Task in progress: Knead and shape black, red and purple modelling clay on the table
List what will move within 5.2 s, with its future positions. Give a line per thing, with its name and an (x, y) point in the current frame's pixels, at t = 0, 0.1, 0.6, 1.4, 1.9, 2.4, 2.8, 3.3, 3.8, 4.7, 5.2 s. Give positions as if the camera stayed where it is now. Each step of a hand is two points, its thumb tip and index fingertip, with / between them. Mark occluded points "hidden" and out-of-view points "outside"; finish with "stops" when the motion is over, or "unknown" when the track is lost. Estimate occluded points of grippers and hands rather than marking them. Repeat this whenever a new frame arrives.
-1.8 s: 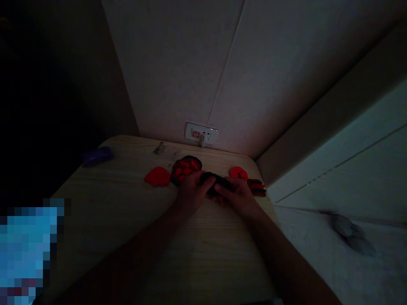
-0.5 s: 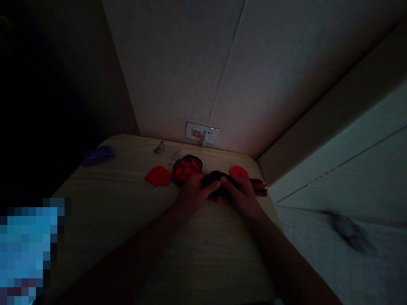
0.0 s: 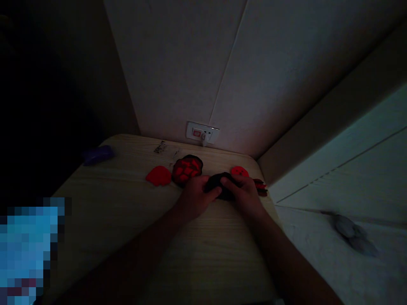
black modelling clay piece: (221, 185) (222, 183) (219, 190) (221, 175) (225, 173) (227, 181) (225, 184) (219, 180) (220, 179) (223, 184) (222, 185)
left hand: (223, 189)/(217, 191) (223, 185)/(220, 187) (219, 180)/(218, 186) (214, 174)/(212, 181) (222, 179)/(217, 179) (226, 188)/(221, 185) (225, 183)/(222, 181) (220, 177)/(217, 177) stops
right hand: (221, 180)/(220, 182) (222, 177)/(219, 179) (221, 180)/(221, 190) (216, 188)/(219, 195) (229, 181)/(224, 185) (229, 174)/(224, 175) (227, 177)/(222, 178) (229, 175)/(225, 183) (230, 174)/(227, 177) (221, 181)/(221, 178) (222, 180)/(221, 177)

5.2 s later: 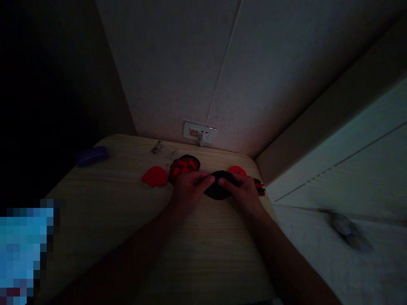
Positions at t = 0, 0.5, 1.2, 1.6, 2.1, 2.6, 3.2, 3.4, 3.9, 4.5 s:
black modelling clay piece: (219, 186) (218, 187) (217, 189) (215, 187) (215, 189) (214, 186) (214, 191) (215, 190) (215, 191) (214, 195)

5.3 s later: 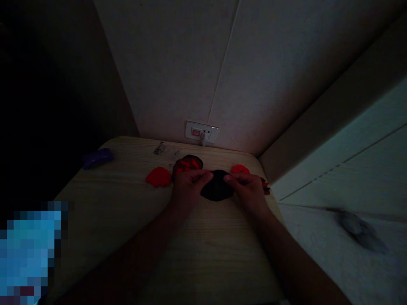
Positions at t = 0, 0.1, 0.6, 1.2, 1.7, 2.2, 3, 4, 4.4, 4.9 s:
black modelling clay piece: (218, 186) (218, 187) (217, 196) (218, 196) (219, 193) (219, 189) (218, 194) (220, 199) (219, 200) (209, 177)
left hand: (215, 174)/(214, 173) (215, 173)/(214, 173) (218, 178)/(218, 180) (218, 179)/(218, 180) (223, 186)/(218, 179) (224, 191)/(216, 179) (218, 176)/(217, 183) (217, 179)/(214, 192) (217, 180)/(214, 192) (196, 166)/(200, 172)
right hand: (223, 177)/(223, 177) (225, 177)/(225, 178) (219, 185)/(219, 183) (219, 181)/(220, 184) (222, 178)/(222, 183) (222, 178)/(221, 181) (224, 177)/(226, 191) (224, 176)/(226, 194) (222, 176)/(225, 196) (204, 192)/(211, 201)

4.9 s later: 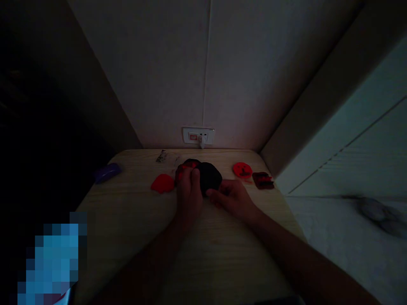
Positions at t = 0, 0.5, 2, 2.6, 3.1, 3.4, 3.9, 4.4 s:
black modelling clay piece: (209, 178) (214, 179) (212, 183) (214, 183) (215, 181) (220, 176) (221, 180) (222, 194)
left hand: (195, 169)/(200, 174) (201, 170)/(202, 179) (208, 171)/(206, 171) (207, 170)/(208, 171) (208, 169)/(208, 170) (221, 179)/(219, 175) (215, 174)/(215, 176) (215, 176)/(216, 184)
right hand: (205, 193)/(213, 201) (206, 201)/(218, 207) (214, 183)/(216, 192) (214, 185)/(213, 183) (214, 188)/(214, 188) (219, 179)/(220, 182) (219, 180)/(218, 179) (220, 179)/(221, 181)

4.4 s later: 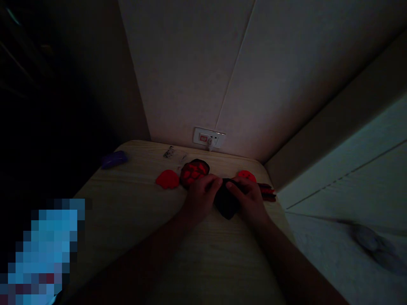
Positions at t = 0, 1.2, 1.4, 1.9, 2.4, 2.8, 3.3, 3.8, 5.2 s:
left hand: (223, 180)/(222, 188) (227, 184)/(226, 190) (225, 183)/(224, 187) (226, 184)/(225, 187) (226, 183)/(224, 183) (227, 184)/(226, 185) (227, 185)/(226, 185) (228, 185)/(226, 187) (223, 179)/(223, 179)

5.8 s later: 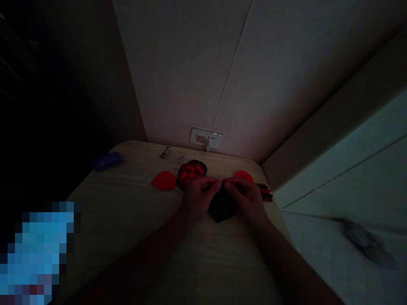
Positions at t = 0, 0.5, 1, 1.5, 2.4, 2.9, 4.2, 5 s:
black modelling clay piece: (223, 203) (223, 202) (226, 198) (226, 200) (222, 198) (218, 197) (220, 204) (222, 207)
left hand: (223, 183)/(223, 184) (223, 185)/(222, 184) (225, 187)/(224, 184) (226, 189)/(227, 187) (222, 182)/(221, 179) (218, 178)/(218, 177) (218, 181)/(218, 188) (218, 182)/(218, 190)
right hand: (225, 184)/(224, 183) (224, 185)/(223, 184) (230, 180)/(229, 180) (228, 182)/(227, 180) (226, 183)/(225, 185) (226, 184)/(223, 182) (221, 183)/(221, 195) (220, 185)/(222, 195)

